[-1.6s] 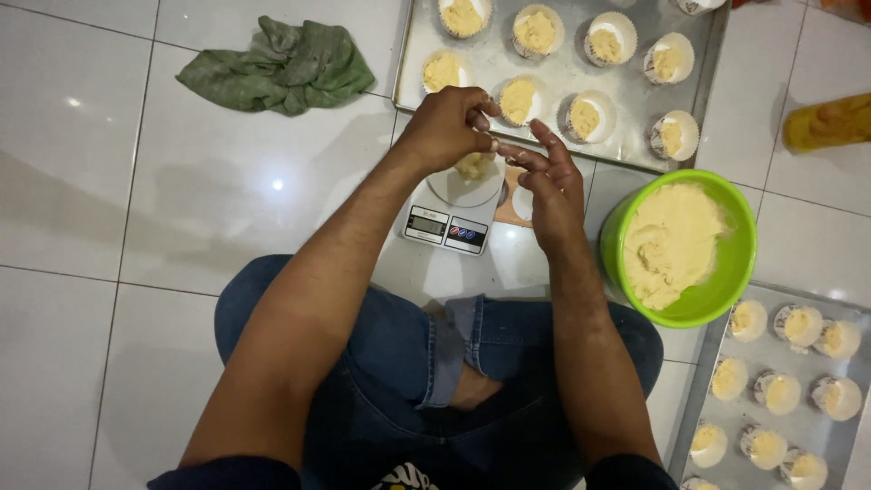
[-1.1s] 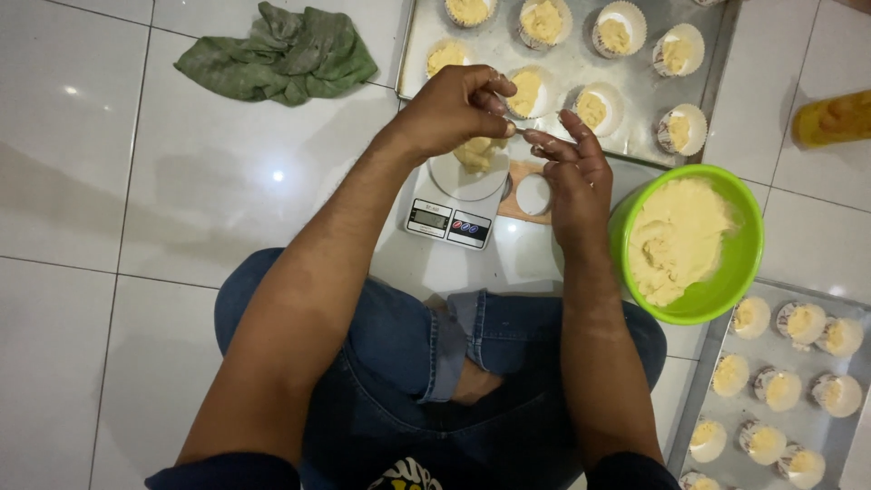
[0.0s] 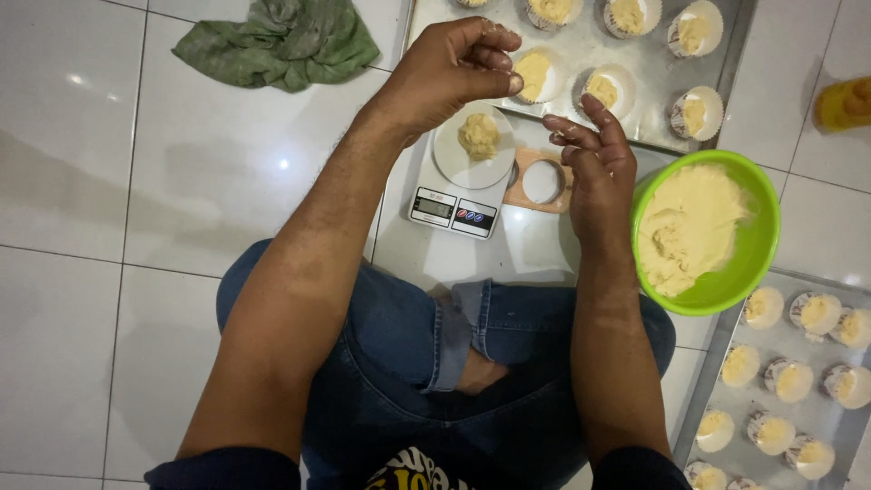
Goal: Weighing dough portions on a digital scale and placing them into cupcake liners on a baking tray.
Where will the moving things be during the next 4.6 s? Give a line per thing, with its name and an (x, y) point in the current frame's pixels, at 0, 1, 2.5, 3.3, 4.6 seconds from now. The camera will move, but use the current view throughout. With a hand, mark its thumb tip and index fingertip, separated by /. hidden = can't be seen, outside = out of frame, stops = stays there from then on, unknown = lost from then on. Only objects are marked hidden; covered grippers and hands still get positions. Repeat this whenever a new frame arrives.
pale yellow dough portion: (478, 135) (478, 135) (484, 89) outside outside
left hand: (510, 87)/(518, 52) (465, 237)/(470, 213) (468, 229)/(470, 212) (467, 233)/(472, 205) (474, 221)/(461, 222)
right hand: (572, 163)/(582, 99) (521, 130)/(557, 55) (535, 104)/(576, 36) outside outside

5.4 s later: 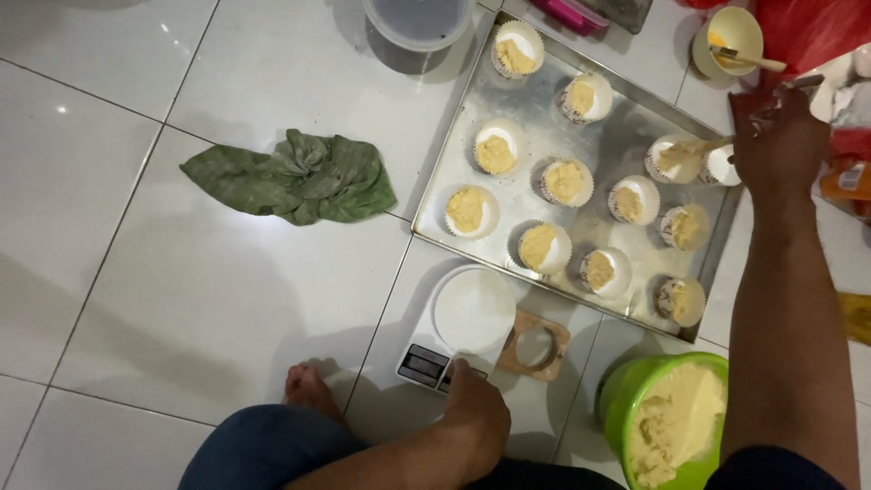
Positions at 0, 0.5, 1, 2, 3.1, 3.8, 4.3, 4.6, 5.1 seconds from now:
pale yellow dough portion: hidden hidden hidden hidden (713, 398) (694, 400) (742, 424) (782, 466) (718, 412)
left hand: (479, 432)/(468, 422) (482, 433)/(467, 422) (485, 432)/(470, 421) (495, 416)/(497, 384) (658, 390)/(660, 366) (665, 435)/(687, 369) (642, 394)/(653, 376) (683, 458)/(697, 374) (658, 407)/(664, 384)
right hand: (743, 103)/(775, 88) (717, 164)/(749, 137) (710, 169)/(707, 162) (708, 437)/(717, 410) (771, 428)/(770, 411) (692, 404)/(690, 389) (801, 458)/(791, 439) (774, 474)/(776, 452) (773, 483)/(774, 417)

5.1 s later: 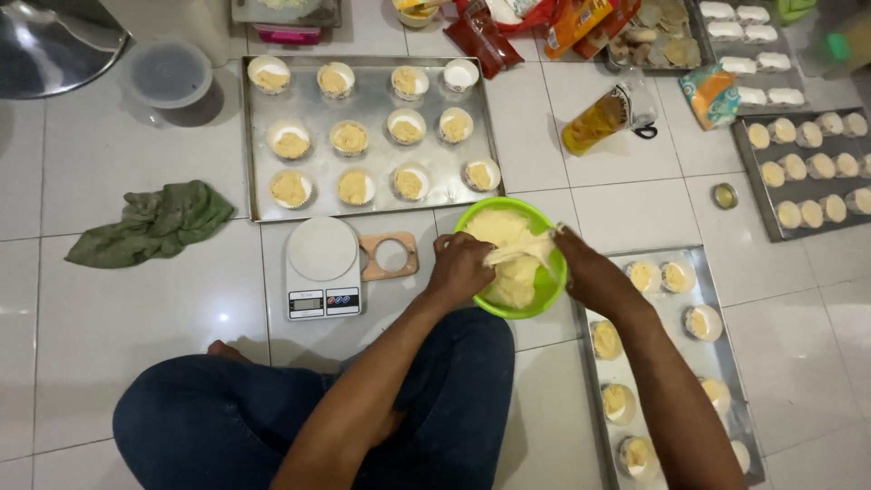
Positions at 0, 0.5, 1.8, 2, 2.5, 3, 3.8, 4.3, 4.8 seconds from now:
pale yellow dough portion: (528, 250) (503, 262) (681, 243) (617, 225) (432, 247) (377, 253) (362, 240) (371, 266) (359, 254)
left hand: (493, 269)/(494, 252) (497, 270)/(498, 255) (478, 275)/(486, 264) (476, 274)/(480, 242) (435, 248)/(429, 227) (387, 249)/(383, 245) (374, 263)/(368, 229) (377, 262)/(359, 207) (379, 243)/(358, 205)
right hand: (577, 282)/(555, 233) (497, 293)/(512, 237) (709, 243)/(708, 224) (630, 249)/(637, 211) (447, 270)/(448, 229) (394, 284)/(404, 228) (450, 235)/(449, 215) (421, 253)/(415, 226) (419, 261)/(412, 229)

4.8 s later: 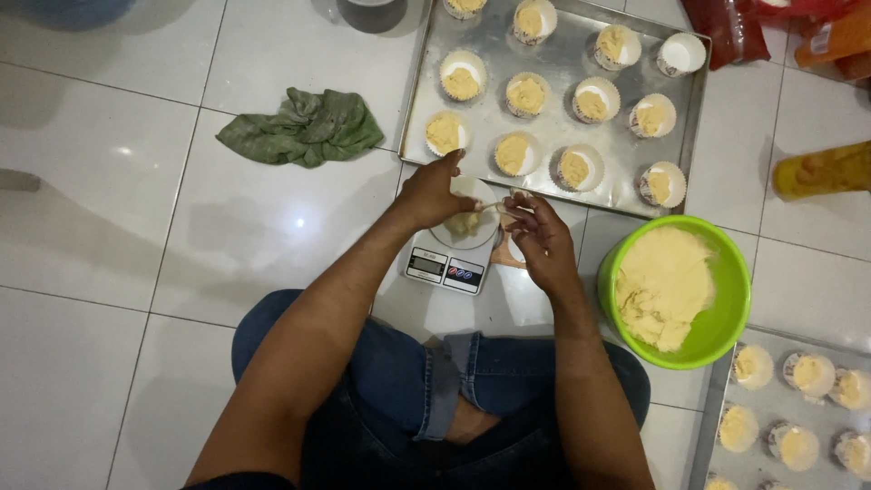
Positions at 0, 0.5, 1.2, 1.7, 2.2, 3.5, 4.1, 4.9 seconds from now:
pale yellow dough portion: (463, 220) (461, 222) (461, 222) (461, 222) (473, 226) (482, 219) (470, 227) (468, 230)
left hand: (475, 205)/(459, 155) (477, 165)/(470, 140) (496, 209)/(503, 213) (495, 210)/(492, 210) (463, 205)/(472, 180) (461, 227)/(469, 218) (461, 220)/(460, 225) (459, 250)/(466, 188)
right hand: (516, 234)/(517, 196) (546, 224)/(561, 186) (526, 238)/(541, 196) (511, 235)/(524, 191) (495, 233)/(491, 213) (488, 219)/(501, 207) (517, 213)/(534, 207) (484, 250)/(478, 230)

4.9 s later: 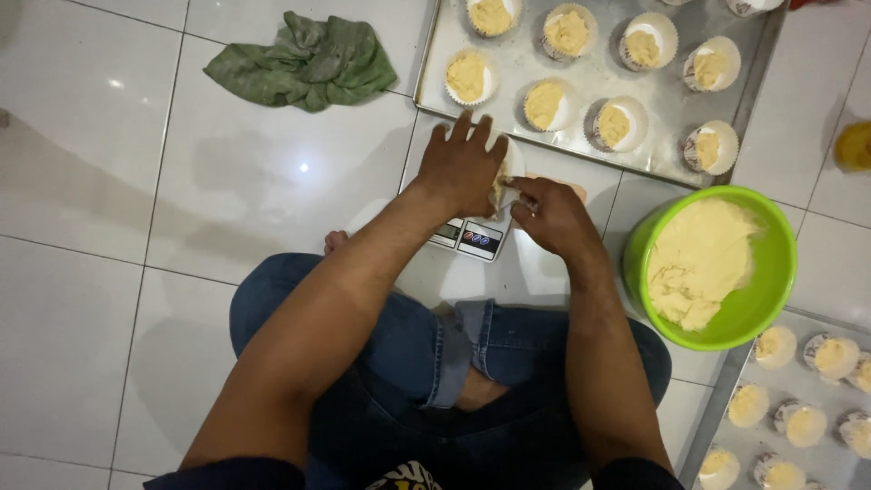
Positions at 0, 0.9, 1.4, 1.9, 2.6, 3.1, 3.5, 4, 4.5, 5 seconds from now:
pale yellow dough portion: (499, 186) hidden hidden (503, 182) (517, 188) (518, 182) (512, 184) (504, 193) (504, 169) hidden
small scrap of dough: hidden hidden hidden hidden hidden hidden hidden (556, 186) (533, 184) (533, 180)
left hand: (489, 209)/(499, 139) (533, 172)/(542, 157) (551, 173)/(536, 164) (533, 153)/(530, 144) (509, 191)/(509, 183) (495, 214)/(495, 200) (487, 215)/(488, 205) (486, 224)/(487, 209) (480, 203)/(495, 197) (508, 187)/(509, 191)
right hand: (517, 209)/(511, 187) (560, 213)/(598, 138) (556, 214)/(583, 141) (566, 190)/(579, 143) (529, 190)/(547, 143) (550, 169)/(566, 133) (519, 191)/(526, 143) (569, 190)/(574, 148) (573, 202)/(566, 147) (561, 202)/(557, 150)

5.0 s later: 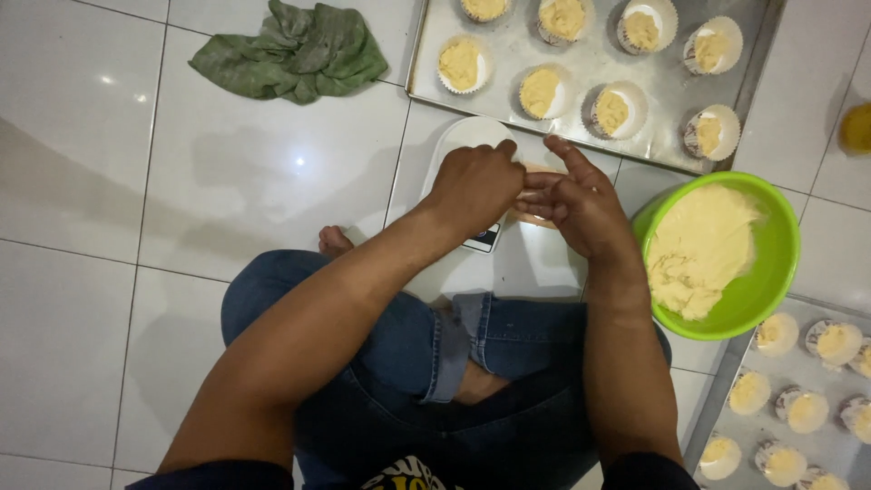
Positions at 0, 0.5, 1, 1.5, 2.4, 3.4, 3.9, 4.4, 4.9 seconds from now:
pale yellow dough portion: hidden hidden hidden hidden hidden hidden (514, 199) (514, 201) (525, 184)
small scrap of dough: (527, 173) (527, 169) (543, 165) (537, 158) (566, 183) hidden hidden hidden hidden
left hand: (501, 181)/(502, 184) (513, 172)/(505, 174) (536, 180)/(538, 165) (529, 176)/(535, 159) (558, 220)/(564, 166) (541, 198)/(555, 146) (507, 170)/(514, 160) (490, 185)/(500, 185) (510, 186)/(515, 179)
right hand: (555, 195)/(550, 141) (564, 192)/(569, 139) (571, 183)/(574, 140) (571, 181)/(566, 145) (580, 194)/(599, 165) (682, 301)/(730, 252) (788, 302)/(817, 257) (533, 203)/(550, 155) (529, 191)/(547, 147)

